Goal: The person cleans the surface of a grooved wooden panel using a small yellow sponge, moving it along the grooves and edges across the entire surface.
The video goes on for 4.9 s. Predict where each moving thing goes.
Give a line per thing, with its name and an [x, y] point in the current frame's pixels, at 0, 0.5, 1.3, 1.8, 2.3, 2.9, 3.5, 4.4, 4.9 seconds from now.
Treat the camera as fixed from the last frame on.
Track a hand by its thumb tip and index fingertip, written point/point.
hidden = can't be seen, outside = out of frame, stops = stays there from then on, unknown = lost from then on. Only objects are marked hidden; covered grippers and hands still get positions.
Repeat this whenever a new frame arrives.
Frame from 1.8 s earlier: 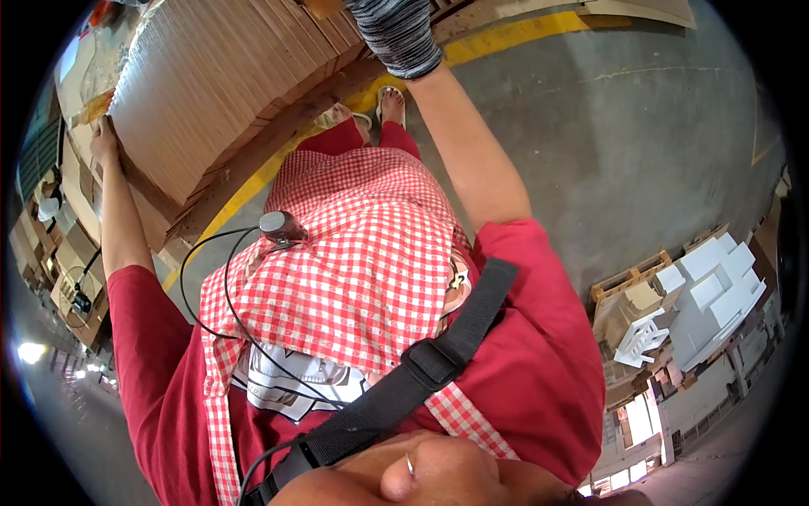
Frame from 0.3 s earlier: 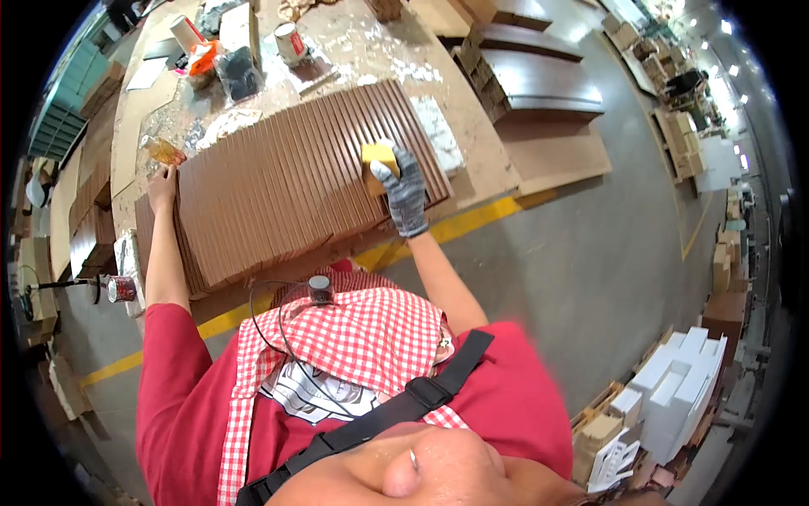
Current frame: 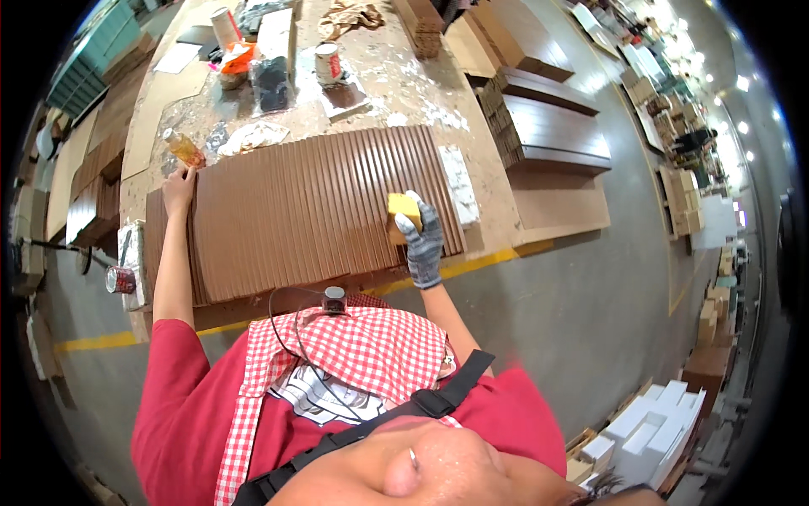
yellow sponge: [402, 215] [415, 226] [417, 218] [418, 220] [419, 222] [417, 222] [401, 217] stops
right hand: [402, 218]/[414, 199] [413, 232]/[429, 210] [420, 219]/[431, 199] [420, 223]/[433, 202] [420, 225]/[435, 205] [419, 225]/[431, 206] [398, 221]/[411, 201] stops

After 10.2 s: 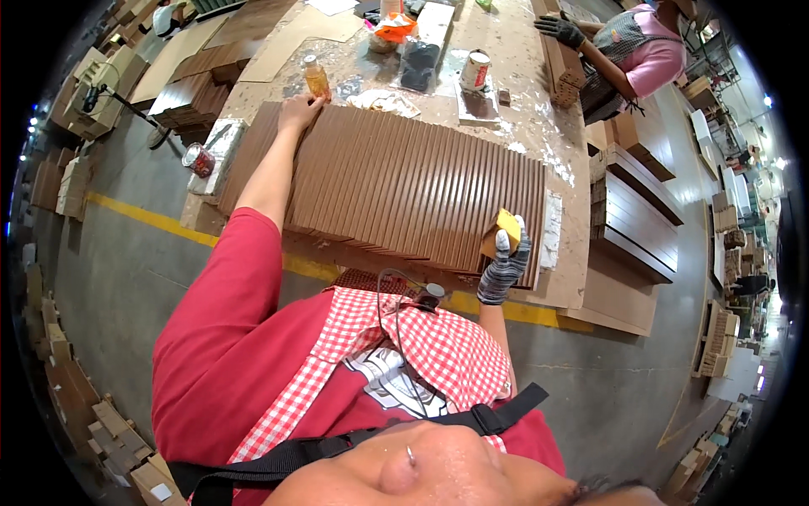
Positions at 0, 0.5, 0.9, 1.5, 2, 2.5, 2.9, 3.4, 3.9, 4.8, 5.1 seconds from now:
yellow sponge: [502, 231] [503, 231] [501, 231] [502, 231] [501, 230] [500, 230] [500, 230] [500, 230] [503, 232] [483, 134] [475, 134]
right hand: [503, 234]/[519, 223] [502, 235]/[518, 223] [502, 234]/[516, 223] [502, 234]/[518, 222] [500, 233]/[514, 222] [500, 233]/[515, 222] [499, 233]/[513, 225] [500, 232]/[514, 222] [501, 235]/[516, 224] [483, 138]/[489, 121] [471, 135]/[476, 118]

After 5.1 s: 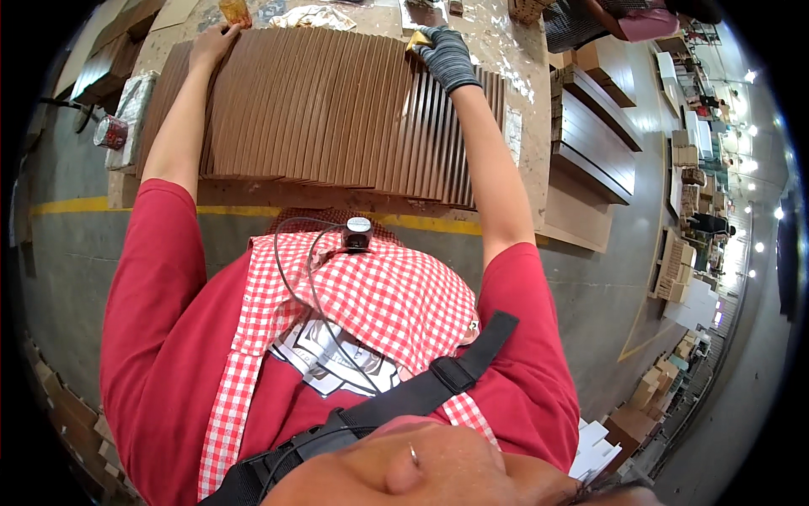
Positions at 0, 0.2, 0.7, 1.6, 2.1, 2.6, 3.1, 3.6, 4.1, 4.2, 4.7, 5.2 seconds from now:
yellow sponge: [417, 43] [410, 57] [388, 180] [459, 141] [447, 143] stops
right hand: [413, 44]/[419, 26] [406, 62]/[409, 52] [397, 190]/[392, 173] [452, 145]/[473, 132] [442, 149]/[467, 136] stops

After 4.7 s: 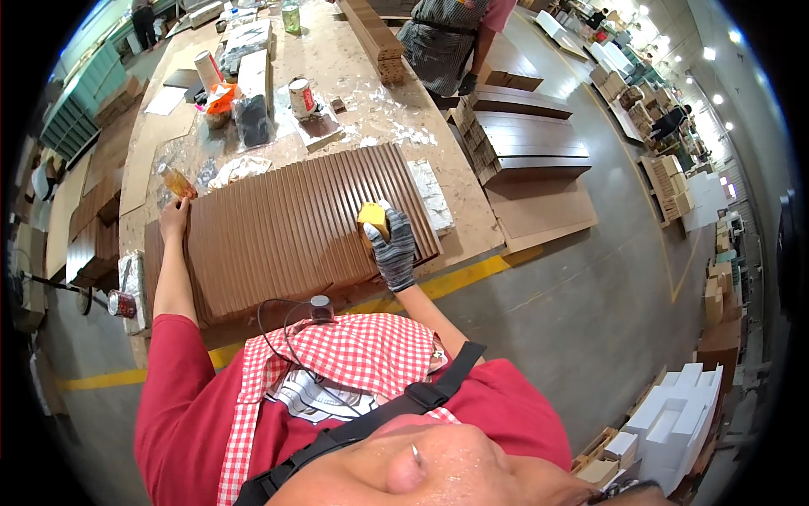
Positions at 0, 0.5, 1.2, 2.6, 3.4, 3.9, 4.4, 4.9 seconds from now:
yellow sponge: [372, 221] [372, 220] [380, 221] [462, 222] [456, 223] [451, 227] stops
left hand: [187, 197]/[181, 203] [187, 196]/[181, 204] [188, 200]/[184, 206] [224, 192]/[212, 184] [237, 187]/[227, 179] [234, 186]/[224, 177] [237, 186]/[225, 177] [241, 193]/[228, 182]
right hand: [370, 227]/[386, 208] [369, 227]/[387, 209] [374, 228]/[393, 211] [450, 230]/[476, 218] [445, 232]/[467, 218] [440, 240]/[462, 220] [443, 236]/[464, 218] [443, 231]/[462, 219]

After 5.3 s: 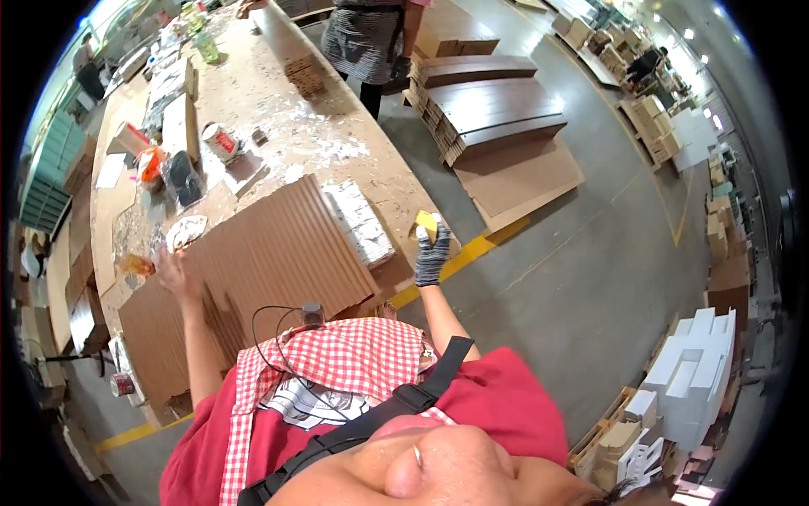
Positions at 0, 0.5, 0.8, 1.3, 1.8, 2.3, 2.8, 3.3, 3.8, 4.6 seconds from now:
left hand: [179, 253]/[160, 244] [145, 285]/[132, 285] [137, 307]/[126, 309] [135, 301]/[126, 303] unknown

